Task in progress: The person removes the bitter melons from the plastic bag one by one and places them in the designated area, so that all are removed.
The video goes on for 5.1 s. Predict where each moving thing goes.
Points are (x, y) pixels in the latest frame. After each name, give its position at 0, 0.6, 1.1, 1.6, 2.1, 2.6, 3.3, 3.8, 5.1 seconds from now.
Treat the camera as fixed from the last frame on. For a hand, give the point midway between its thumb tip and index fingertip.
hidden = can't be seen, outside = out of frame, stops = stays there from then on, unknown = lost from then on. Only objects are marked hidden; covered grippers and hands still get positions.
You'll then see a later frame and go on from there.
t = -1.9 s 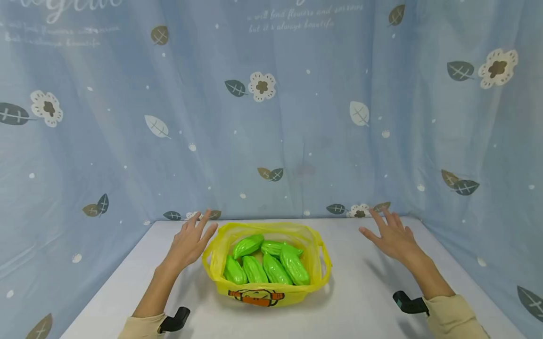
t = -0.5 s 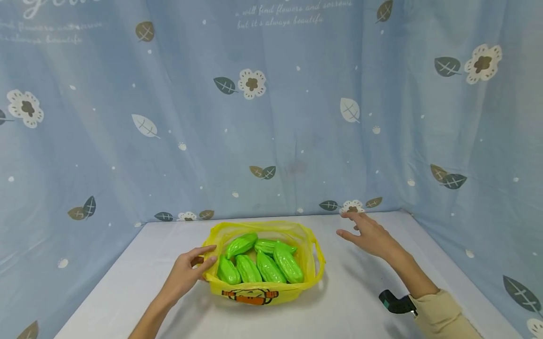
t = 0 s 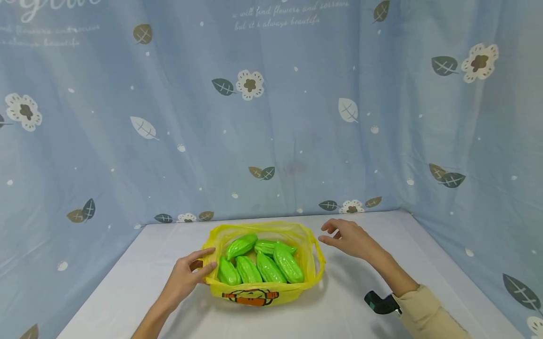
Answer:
yellow plastic bag: (262, 265) (261, 264) (260, 258) (258, 255) stops
green bitter melon: (288, 265) (288, 265) (288, 265) (288, 265) (288, 265) (288, 265) (288, 265) (288, 265) (278, 250)
right hand: (320, 239) (312, 243) (305, 232) (302, 227) (298, 229) (297, 222) (281, 224) (276, 238) (271, 251)

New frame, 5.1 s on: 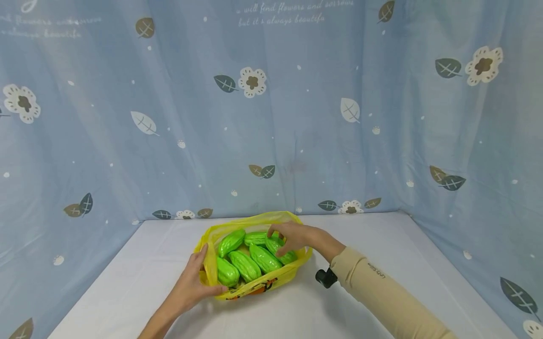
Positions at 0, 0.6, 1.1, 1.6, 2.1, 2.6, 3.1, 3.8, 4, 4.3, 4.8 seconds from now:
green bitter melon: (280, 249) (280, 250) (281, 249) (280, 248) (280, 246) (282, 242) (290, 235) (302, 227) (306, 226) (311, 223) (318, 222)
right hand: (270, 249) (270, 250) (270, 250) (270, 246) (269, 243) (271, 238) (280, 230) (295, 223) (299, 221) (305, 218) (312, 217)

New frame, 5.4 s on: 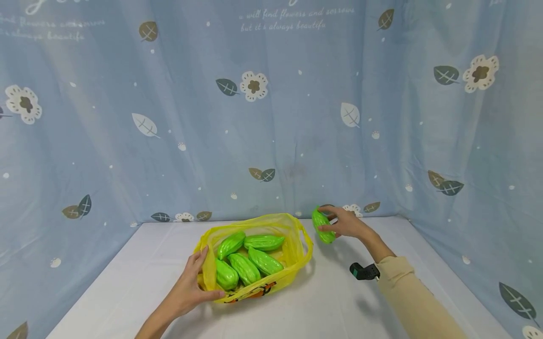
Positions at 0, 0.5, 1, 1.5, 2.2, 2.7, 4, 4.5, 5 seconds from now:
right hand: (317, 221) (317, 224) (317, 228) (317, 229) (318, 229) (321, 229) (319, 220) (314, 216) (303, 212)

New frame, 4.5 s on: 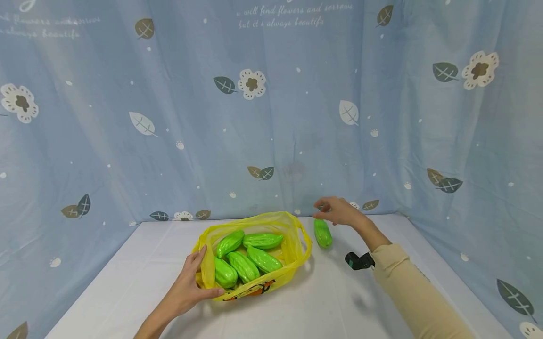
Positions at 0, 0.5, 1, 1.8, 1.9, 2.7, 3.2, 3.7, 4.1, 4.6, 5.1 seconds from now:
right hand: (313, 214) (302, 210) (287, 215) (267, 226) (265, 228) (261, 236) (256, 239) (252, 241) stops

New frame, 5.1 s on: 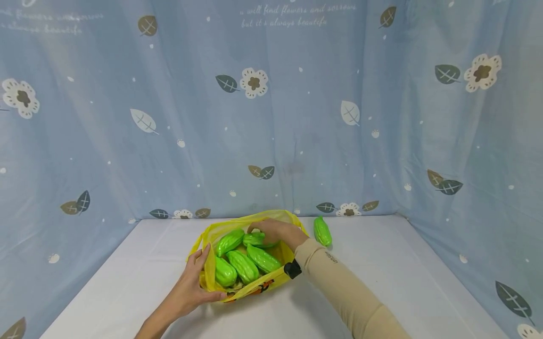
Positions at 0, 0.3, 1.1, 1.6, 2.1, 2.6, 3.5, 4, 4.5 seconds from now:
green bitter melon: (260, 240) (260, 240) (263, 240) (267, 241) (270, 237) (275, 234) (285, 228) (298, 225) (311, 223)
right hand: (252, 241) (253, 241) (255, 241) (257, 241) (260, 238) (264, 235) (276, 226) (290, 223) (304, 221)

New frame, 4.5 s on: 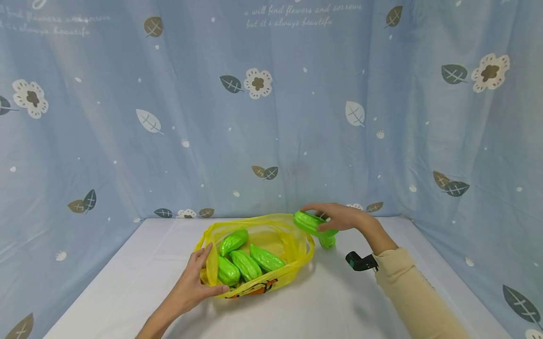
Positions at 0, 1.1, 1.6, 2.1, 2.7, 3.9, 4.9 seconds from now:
green bitter melon: (315, 224) (335, 221) (339, 223) (342, 227) (344, 230) (342, 233) (341, 233)
right hand: (307, 222) (329, 216) (335, 217) (337, 221) (341, 224) stops

